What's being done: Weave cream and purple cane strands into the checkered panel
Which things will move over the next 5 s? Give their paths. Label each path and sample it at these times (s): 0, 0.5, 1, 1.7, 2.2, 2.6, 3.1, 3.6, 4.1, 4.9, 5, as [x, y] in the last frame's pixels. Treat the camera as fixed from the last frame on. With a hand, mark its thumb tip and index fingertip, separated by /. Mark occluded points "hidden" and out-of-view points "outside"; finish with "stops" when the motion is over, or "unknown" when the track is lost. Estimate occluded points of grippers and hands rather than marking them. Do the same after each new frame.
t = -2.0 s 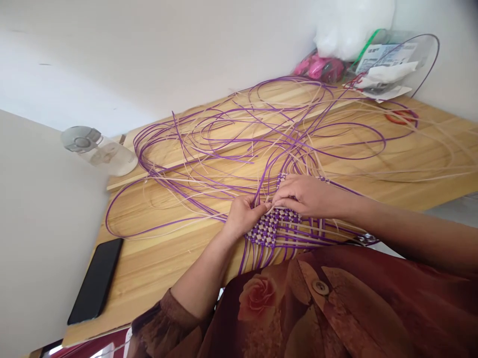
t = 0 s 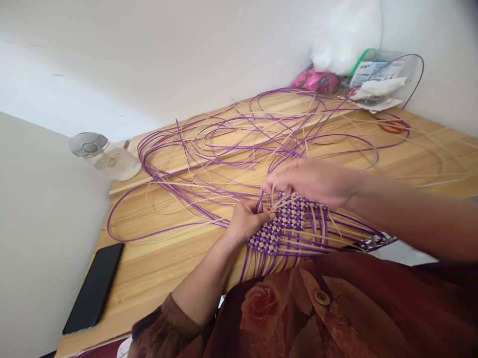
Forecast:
cream cane strand pair: [273, 197] [268, 198] [264, 199] [244, 206] [265, 211] [263, 212] [264, 212] [266, 222] [268, 223] stops
left hand: [278, 215]/[268, 219] [275, 214]/[265, 218] [274, 212]/[267, 216] [273, 208]/[268, 204] [272, 203]/[272, 207] [271, 204]/[270, 206] [269, 202]/[264, 208] [268, 200]/[260, 211] [272, 211]/[269, 215] [272, 206]/[262, 221] [270, 203]/[258, 221]

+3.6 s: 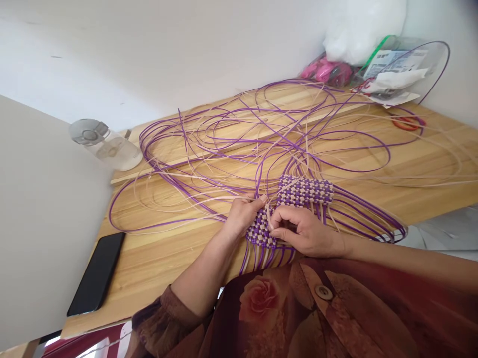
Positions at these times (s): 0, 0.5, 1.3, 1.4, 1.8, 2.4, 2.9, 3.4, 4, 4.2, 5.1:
cream cane strand pair: [269, 217] [271, 218] [274, 221] [273, 220] [276, 215] [286, 163] [282, 170] [283, 166] hidden hidden hidden
purple cane strand pair: hidden hidden hidden hidden hidden [262, 181] [262, 181] [262, 181] [262, 181] [266, 179] [277, 185]
left hand: [271, 195]/[262, 206] [275, 206]/[271, 210] [275, 201]/[264, 216] [274, 198]/[260, 216] [277, 201]/[275, 203] [269, 217]/[269, 214] [272, 210]/[264, 206] [271, 207]/[262, 204] [272, 209]/[263, 203] [272, 209]/[263, 203] [274, 213]/[271, 212]
right hand: [273, 230]/[276, 231] [275, 232]/[281, 236] [275, 236]/[284, 238] [277, 233]/[285, 237] [276, 193]/[277, 195] [299, 159]/[292, 161] [292, 168]/[291, 167] [299, 167]/[292, 159] [270, 191]/[267, 191] [270, 189]/[265, 177] [290, 177]/[286, 178]

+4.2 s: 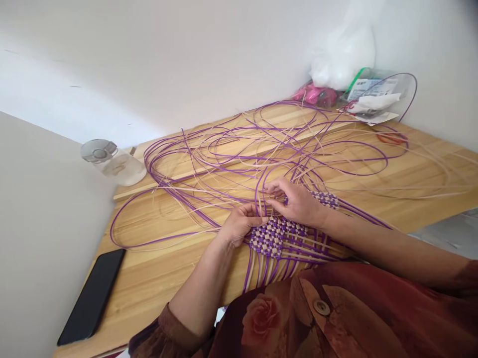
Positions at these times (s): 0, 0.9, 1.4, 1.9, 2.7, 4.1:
purple cane strand pair: [265, 193] [275, 199] [269, 208] [265, 208] [262, 210] [271, 217]
left hand: [272, 221]/[263, 216] [274, 225]/[271, 224] [274, 217]/[271, 221] [276, 222]/[272, 219] [275, 225]/[271, 221] [274, 219]/[271, 224]
right hand: [269, 202]/[263, 191] [287, 190]/[283, 191] [272, 219]/[264, 221] [274, 206]/[264, 205] [261, 205]/[265, 208] [279, 223]/[287, 230]

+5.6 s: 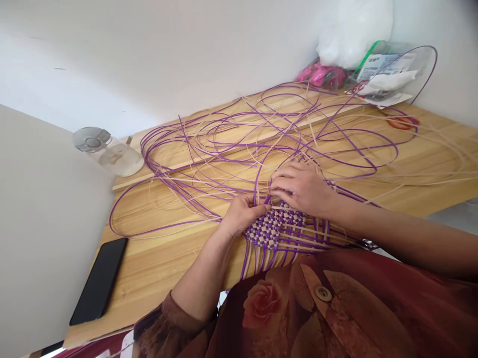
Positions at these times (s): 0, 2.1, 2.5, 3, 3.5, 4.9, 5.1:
purple cane strand pair: [269, 198] [260, 177] [252, 201] [255, 196] [257, 202] [265, 219] [264, 218]
left hand: [275, 207]/[271, 210] [277, 207]/[270, 211] [280, 212]/[276, 204] [274, 201]/[270, 205] [272, 197]/[264, 206] [265, 200]/[257, 213] [264, 198]/[261, 207]
right hand: [273, 196]/[275, 196] [256, 153]/[265, 160] [260, 201]/[263, 208] [256, 197]/[265, 198] [261, 210]/[261, 210] [266, 233]/[272, 232] [266, 225]/[275, 227]

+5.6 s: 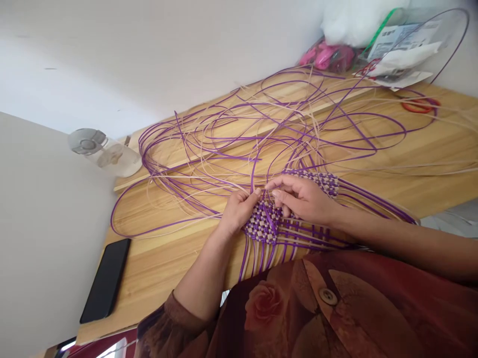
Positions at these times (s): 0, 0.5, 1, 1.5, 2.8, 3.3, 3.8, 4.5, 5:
purple cane strand pair: [270, 217] [270, 214] [291, 155] [276, 173] hidden hidden hidden hidden hidden
cream cane strand pair: hidden hidden hidden hidden [261, 192] [253, 191] [260, 177] [271, 158] [263, 189]
left hand: [264, 190]/[261, 207] [271, 198]/[271, 203] [268, 210]/[265, 212] [268, 211]/[261, 210] [262, 210]/[257, 211] [261, 211]/[252, 210] [266, 200]/[253, 201] [264, 199]/[256, 196] [263, 205]/[251, 200]
right hand: [272, 195]/[266, 193] [271, 191]/[273, 194] [309, 145]/[308, 138] [280, 193]/[273, 178] [270, 196]/[265, 194] [249, 200]/[255, 200] unknown

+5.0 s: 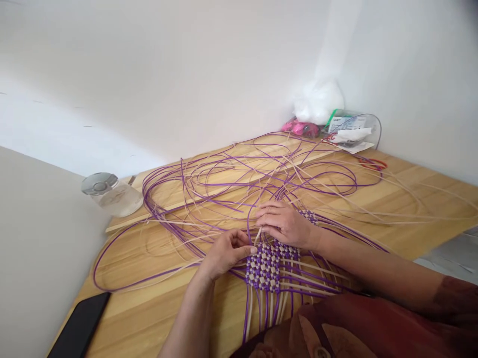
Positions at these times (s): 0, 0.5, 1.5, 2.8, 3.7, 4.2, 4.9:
cream cane strand pair: [259, 232] [257, 223] [254, 239] [262, 240] [263, 245] [266, 245] [263, 249]
left hand: [260, 248]/[248, 243] [263, 251]/[259, 252] [265, 253]/[255, 254] [265, 247]/[258, 247] [264, 242]/[259, 251] [268, 242]/[259, 250] [261, 239]/[254, 247]
right hand: [262, 226]/[258, 225] [274, 213]/[265, 214] [259, 228]/[245, 228] [270, 235]/[275, 239] [268, 248]/[281, 256] [273, 248]/[287, 256] [278, 254]/[272, 258]

